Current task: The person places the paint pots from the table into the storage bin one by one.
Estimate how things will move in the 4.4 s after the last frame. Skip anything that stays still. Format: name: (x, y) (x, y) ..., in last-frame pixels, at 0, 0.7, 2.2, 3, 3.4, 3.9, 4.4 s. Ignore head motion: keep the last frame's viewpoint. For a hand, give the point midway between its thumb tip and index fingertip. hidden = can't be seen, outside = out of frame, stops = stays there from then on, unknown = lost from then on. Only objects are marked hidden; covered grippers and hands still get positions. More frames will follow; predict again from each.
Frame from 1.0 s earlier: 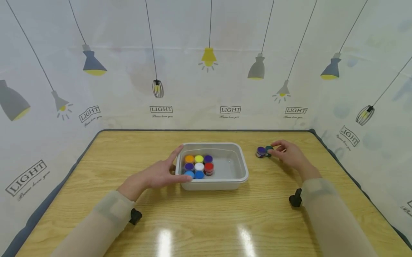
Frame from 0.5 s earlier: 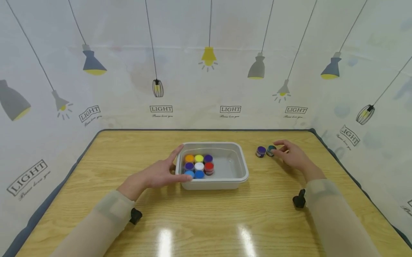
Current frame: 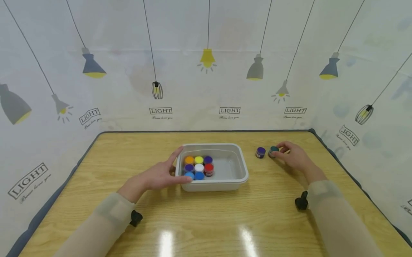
paint pot with dark green lid: (274, 151) (262, 150) (211, 165) (210, 173) stops
right hand: (271, 149) (260, 149) (212, 163) (211, 171) stops

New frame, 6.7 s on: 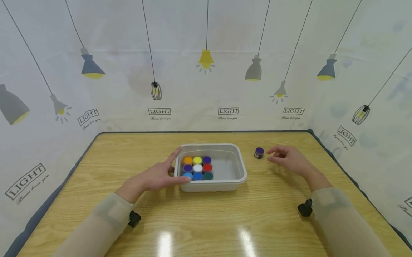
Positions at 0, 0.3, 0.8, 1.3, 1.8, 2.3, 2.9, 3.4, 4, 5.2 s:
paint pot with purple lid: (259, 153) (259, 153) (259, 152) (259, 152) (259, 153) (257, 148) (241, 145) (225, 150) (218, 153) (217, 162)
right hand: (265, 155) (263, 153) (258, 149) (258, 150) (258, 151) (256, 147) (241, 144) (227, 148) (220, 152) (217, 159)

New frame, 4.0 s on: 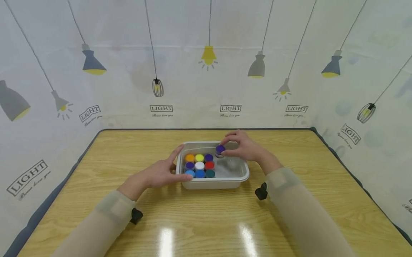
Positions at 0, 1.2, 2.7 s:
paint pot with purple lid: (220, 151) (219, 160) (218, 159)
right hand: (222, 150) (219, 157) (218, 157)

